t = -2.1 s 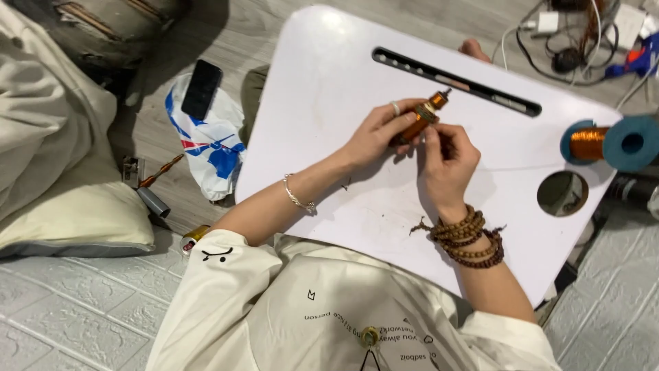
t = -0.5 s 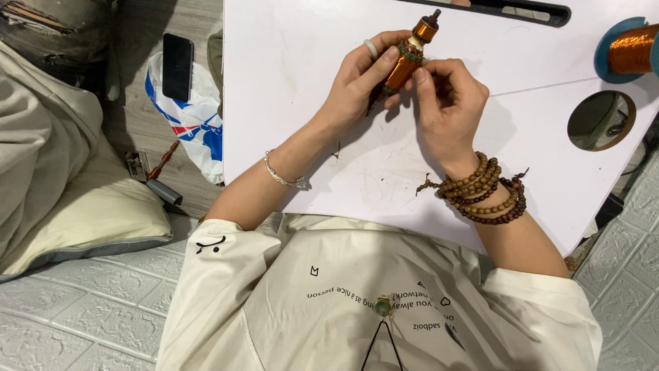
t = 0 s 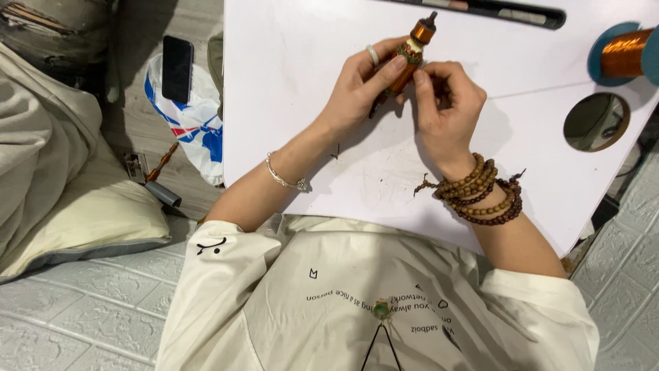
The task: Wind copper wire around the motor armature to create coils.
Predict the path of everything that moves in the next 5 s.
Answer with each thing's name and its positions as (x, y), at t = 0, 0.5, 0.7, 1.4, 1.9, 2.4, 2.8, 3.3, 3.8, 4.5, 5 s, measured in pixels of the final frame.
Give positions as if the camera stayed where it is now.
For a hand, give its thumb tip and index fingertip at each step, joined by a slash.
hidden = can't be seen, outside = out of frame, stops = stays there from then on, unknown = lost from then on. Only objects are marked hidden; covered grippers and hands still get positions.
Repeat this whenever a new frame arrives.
blue spool of copper wire: (628, 55) (629, 58) (630, 57) (619, 63) (613, 64) (606, 65) stops
left hand: (404, 64)/(417, 46) (410, 72)/(420, 46) (408, 67)/(424, 45) (407, 65)/(427, 49) (401, 63)/(419, 36) (397, 72)/(417, 41) (400, 78)/(416, 46) (402, 61)/(425, 48) (399, 73)/(417, 41) (398, 76)/(419, 44) (393, 76)/(420, 50)

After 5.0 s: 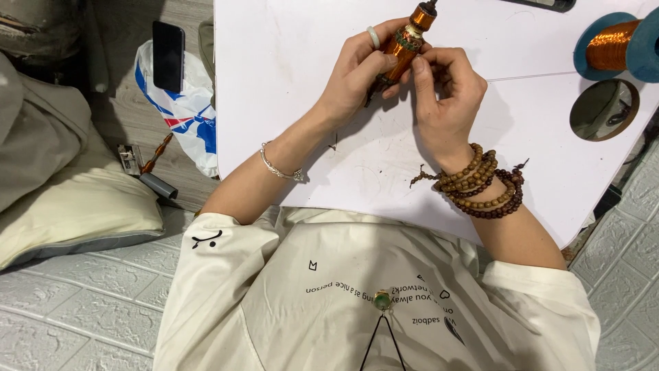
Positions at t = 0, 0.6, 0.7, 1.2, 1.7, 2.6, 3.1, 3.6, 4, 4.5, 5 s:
blue spool of copper wire: (619, 46) (622, 46) (619, 47) (614, 46) (622, 35) (616, 32) (612, 33) (622, 29) (619, 31) stops
left hand: (394, 60)/(422, 31) (403, 38)/(421, 14) (400, 38)/(418, 19) (404, 44)/(421, 13) (406, 53)/(411, 35) (396, 59)/(407, 31) (396, 59)/(407, 35) (408, 51)/(411, 38) (402, 42)/(419, 21) (413, 50)/(423, 23) (407, 45)/(419, 24)

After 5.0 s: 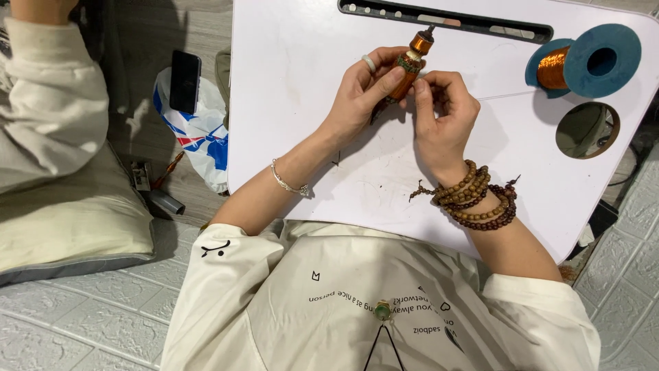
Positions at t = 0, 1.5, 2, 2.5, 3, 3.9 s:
blue spool of copper wire: (581, 64) (572, 68) (568, 71) (564, 71) (560, 72) (557, 73)

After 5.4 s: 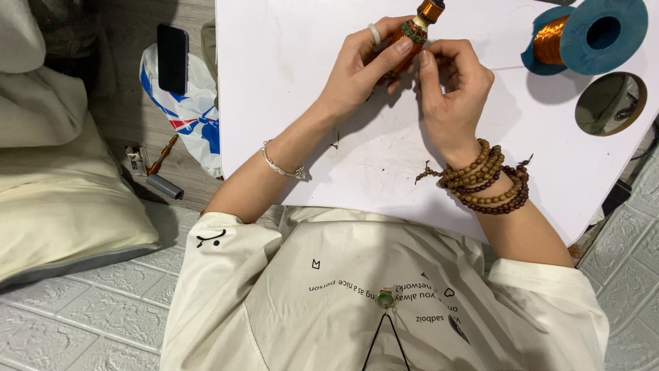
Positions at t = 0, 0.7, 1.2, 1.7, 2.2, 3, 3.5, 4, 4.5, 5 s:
blue spool of copper wire: (580, 38) (573, 37) (570, 37) (565, 38) (563, 35) (570, 25) (568, 29) (570, 26) (578, 17) (580, 17)
left hand: (409, 43)/(426, 31) (407, 43)/(427, 29) (400, 37)/(418, 23) (397, 29)/(419, 14) (396, 45)/(422, 14) (395, 56)/(425, 18) (400, 47)/(427, 12) (398, 53)/(425, 19) (404, 44)/(433, 14) (406, 44)/(434, 15)
right hand: (424, 51)/(424, 57) (425, 48)/(424, 56) (428, 44)/(436, 41) (428, 45)/(434, 44) (425, 45)/(429, 48) (429, 40)/(429, 44) (426, 42)/(425, 46) (424, 43)/(423, 46) (428, 35)/(428, 38) (429, 33)/(428, 37)

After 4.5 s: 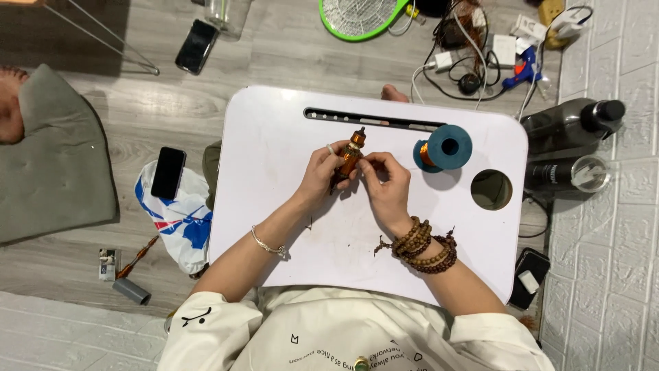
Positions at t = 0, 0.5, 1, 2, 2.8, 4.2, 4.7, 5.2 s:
blue spool of copper wire: (442, 149) (442, 149) (442, 151) (441, 152) (437, 158) (429, 162) (429, 162) (424, 163)

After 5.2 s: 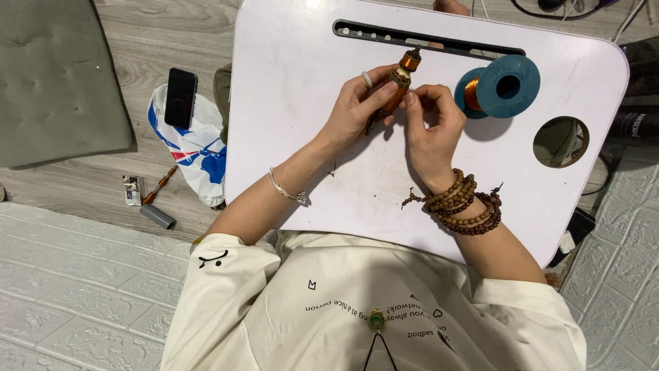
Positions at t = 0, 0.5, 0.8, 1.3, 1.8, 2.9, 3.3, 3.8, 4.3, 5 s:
blue spool of copper wire: (495, 89) (491, 91) (489, 93) (489, 95) (486, 93) (483, 94) (480, 93) (475, 93) stops

